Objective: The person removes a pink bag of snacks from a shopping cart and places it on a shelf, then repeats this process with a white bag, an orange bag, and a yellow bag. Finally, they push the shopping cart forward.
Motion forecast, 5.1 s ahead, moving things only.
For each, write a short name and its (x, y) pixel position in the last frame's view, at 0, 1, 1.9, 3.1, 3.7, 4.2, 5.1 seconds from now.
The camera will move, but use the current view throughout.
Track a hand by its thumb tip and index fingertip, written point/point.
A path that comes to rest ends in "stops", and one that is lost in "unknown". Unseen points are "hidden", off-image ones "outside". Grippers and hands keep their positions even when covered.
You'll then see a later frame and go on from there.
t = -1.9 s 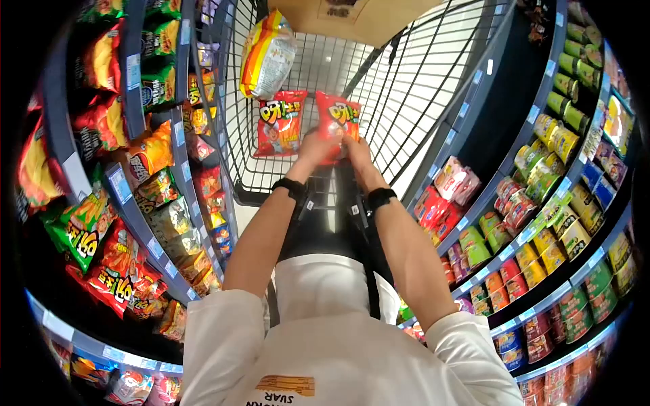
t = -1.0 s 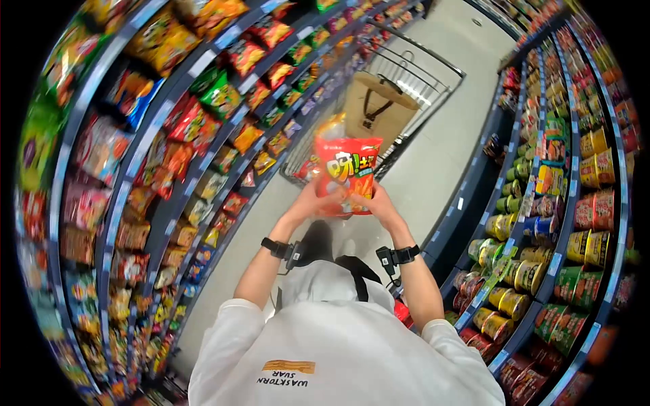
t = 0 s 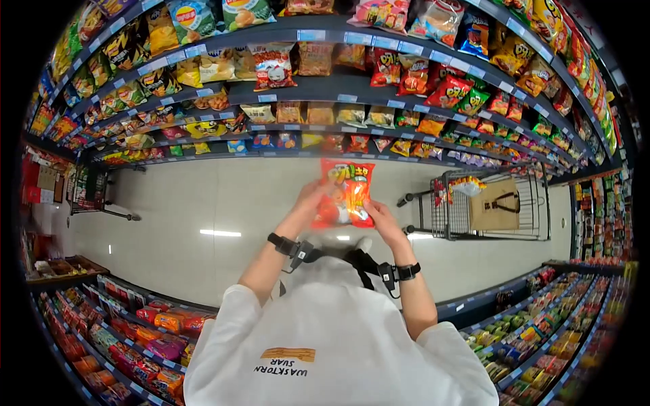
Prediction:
red potato snack bag: (344, 194) (365, 183) (414, 201) (393, 176) (401, 160) (388, 164) (393, 89)
left hand: (332, 179)/(337, 183) (349, 193)/(350, 169) (406, 202)/(400, 200) (389, 174)/(383, 173) (389, 169)/(383, 153) (379, 169)/(376, 165) (387, 100)/(385, 95)
right hand: (366, 202)/(357, 203) (369, 203)/(371, 187) (425, 202)/(414, 204) (412, 174)/(403, 181) (411, 169)/(409, 161) (401, 171)/(397, 169) (402, 99)/(403, 92)

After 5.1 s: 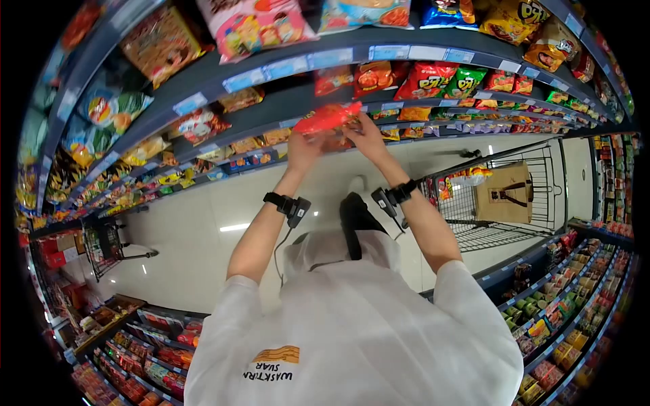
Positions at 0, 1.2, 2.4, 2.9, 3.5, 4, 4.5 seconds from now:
red potato snack bag: (328, 120) (333, 96) (336, 80) stops
red potato snack bag: (445, 188) (445, 188) (445, 188) (445, 188) (445, 188) (447, 187) (468, 209)
left hand: (324, 138)/(321, 128) (328, 94)/(321, 88) (400, 251)/(391, 254) (435, 243)/(435, 239) (457, 204)/(456, 194) (447, 196)/(441, 184) (472, 211)/(463, 207)
right hand: (344, 130)/(346, 115) (336, 104)/(341, 95) (429, 276)/(426, 270) (459, 264)/(454, 258) (459, 222)/(454, 221) (449, 198)/(444, 195) (472, 215)/(466, 213)

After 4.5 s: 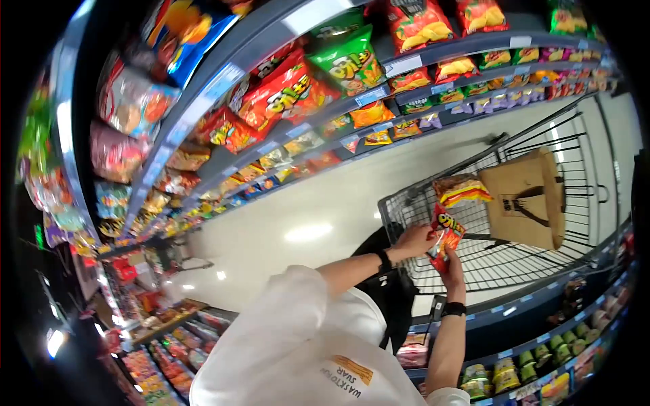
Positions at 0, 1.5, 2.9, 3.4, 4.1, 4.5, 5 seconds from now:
red potato snack bag: (445, 235) (217, 186) (234, 140) (232, 138) (228, 143) (226, 135) (226, 135)
left hand: (438, 243)/(430, 236) (207, 196)/(201, 186) (238, 149)/(235, 138) (233, 145)/(236, 139) (229, 150)/(227, 150) (232, 172)/(228, 168) (284, 233)/(287, 232)
right hand: (448, 246)/(442, 242) (225, 196)/(222, 184) (226, 149)/(237, 132) (225, 143)/(243, 131) (231, 145)/(243, 132) (253, 171)/(259, 156) (335, 282)/(340, 275)

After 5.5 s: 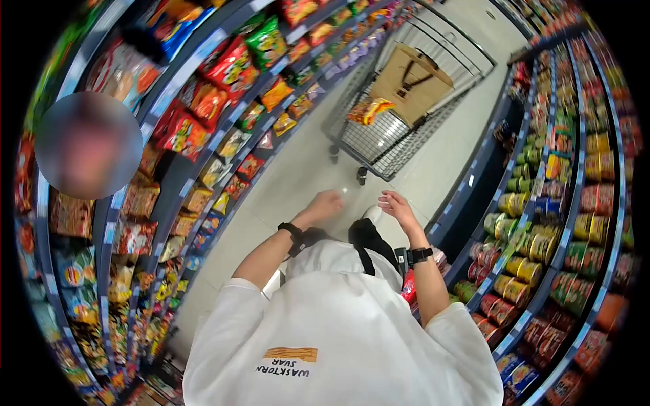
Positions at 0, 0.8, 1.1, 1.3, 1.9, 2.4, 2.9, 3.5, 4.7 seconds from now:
large yellow prawn cracker bag: (370, 111) (370, 111) (370, 111) (372, 106) (383, 97) (416, 83) (414, 117) (336, 169) (214, 258)
left hand: (340, 201)/(341, 202) (381, 129)/(374, 139) (369, 122)/(361, 126) (367, 114)/(361, 130) (375, 105)/(373, 112) (412, 109)/(403, 106) (405, 166)/(391, 159) (317, 235)/(303, 223) (215, 275)/(216, 263)
right hand: (388, 196)/(382, 194) (410, 141)/(404, 141) (392, 123)/(388, 125) (382, 125)/(379, 127) (390, 107)/(394, 115) (423, 93)/(424, 93) (425, 135)/(424, 125) (357, 191)/(355, 167) (226, 254)/(215, 234)

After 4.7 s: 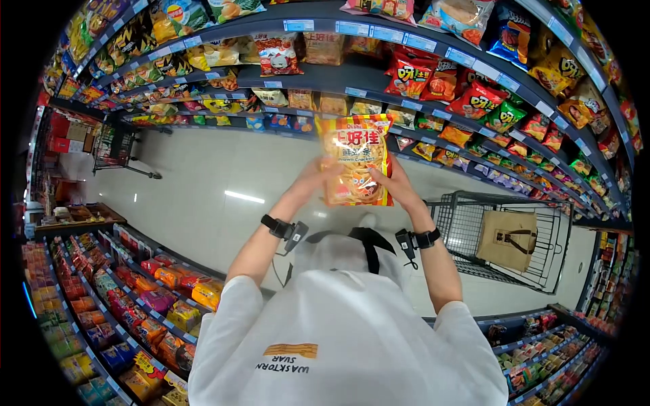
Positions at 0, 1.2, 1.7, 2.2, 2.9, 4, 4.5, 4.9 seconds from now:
large yellow prawn cracker bag: (355, 159) (322, 58) (325, 57) (290, 28) outside outside stops
left hand: (341, 168)/(343, 161) (311, 55)/(305, 56) (308, 58)/(302, 52) (272, 37)/(270, 26) outside (266, 91)/(267, 87) (302, 191)/(305, 187) (283, 212)/(286, 211)
right hand: (371, 172)/(376, 151) (334, 65)/(344, 59) (332, 72)/(342, 73) (308, 39)/(313, 34) outside (314, 93)/(316, 82) (302, 189)/(302, 183) (286, 212)/(288, 209)

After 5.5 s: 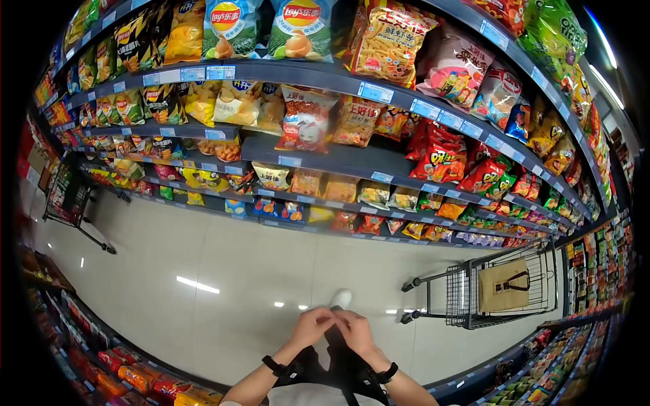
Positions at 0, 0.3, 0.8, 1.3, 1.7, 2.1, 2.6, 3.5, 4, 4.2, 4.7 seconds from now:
small yellow prawn cracker bag: (356, 121) (356, 121) hidden hidden hidden (381, 138) (379, 226) (382, 218) (371, 138) (361, 140) (355, 123)
left hand: (333, 320)/(331, 317) (351, 290)/(349, 288) (364, 146)/(354, 136) (354, 150)/(351, 149) (357, 147)/(354, 147) (389, 149)/(374, 139) (377, 245)/(362, 234) (369, 233)/(354, 210) (363, 136)/(355, 127) (354, 130)/(350, 123) (352, 139)/(344, 122)
right hand: (338, 320)/(337, 313) (354, 291)/(354, 283) (380, 159)/(384, 151) (377, 135)/(378, 135) (374, 133)/(374, 134) (390, 157)/(394, 144) (384, 251)/(388, 239) (390, 240)/(389, 224) (379, 138)/(381, 132) (368, 135)/(369, 131) (371, 151)/(383, 136)

